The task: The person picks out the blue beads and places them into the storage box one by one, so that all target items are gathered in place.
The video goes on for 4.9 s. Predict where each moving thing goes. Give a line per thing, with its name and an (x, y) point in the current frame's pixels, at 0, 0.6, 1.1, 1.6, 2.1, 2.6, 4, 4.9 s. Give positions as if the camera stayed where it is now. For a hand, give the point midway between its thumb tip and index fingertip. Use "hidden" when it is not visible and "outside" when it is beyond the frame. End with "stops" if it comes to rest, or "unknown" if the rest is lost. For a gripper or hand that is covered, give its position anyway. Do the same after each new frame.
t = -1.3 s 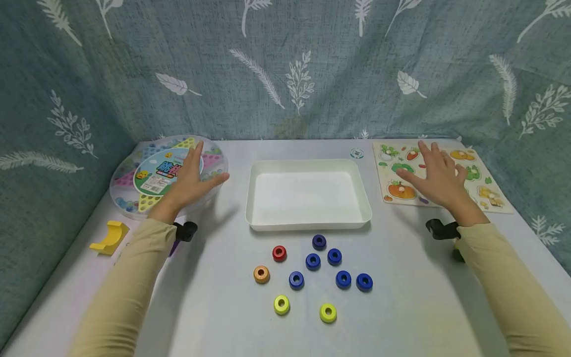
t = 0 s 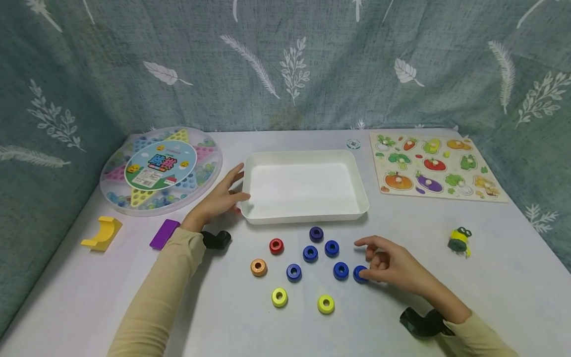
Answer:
blue bead: (360, 274) (360, 270) (359, 239) (318, 163) (308, 169) (311, 174) stops
blue bead: (341, 271) (341, 271) (341, 271) (341, 271) (341, 271) (341, 271) (340, 277) (300, 170)
right hand: (349, 258) (348, 270) (348, 240) (308, 166) (298, 171) (301, 176) (331, 277) (290, 173)

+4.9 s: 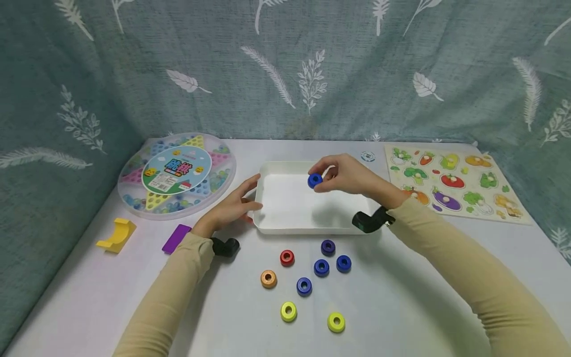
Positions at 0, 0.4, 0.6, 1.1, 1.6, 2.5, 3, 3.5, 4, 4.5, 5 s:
blue bead: (315, 180) (301, 178) (299, 181) (298, 184) stops
blue bead: (344, 264) (344, 264) (344, 264) (344, 264) (344, 264) (344, 264) (345, 260) (340, 184) (344, 173) (343, 178) (342, 180)
right hand: (305, 184) (291, 178) (289, 182) (289, 187) (300, 181) (336, 262) (334, 257) (330, 185) (333, 174) (334, 179) (333, 181)

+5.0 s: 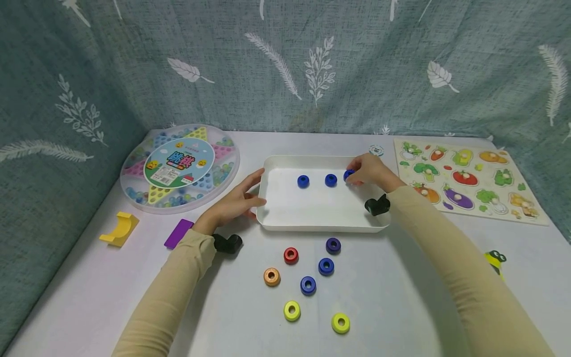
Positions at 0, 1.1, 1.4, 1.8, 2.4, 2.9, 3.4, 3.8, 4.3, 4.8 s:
blue bead: (326, 267) (326, 267) (325, 267) (324, 257) (309, 185) (310, 187) (311, 192) stops
right hand: (340, 177) (317, 262) (313, 270) (314, 257) (299, 188) (300, 190) (301, 193) (302, 193) (314, 210) (301, 285)

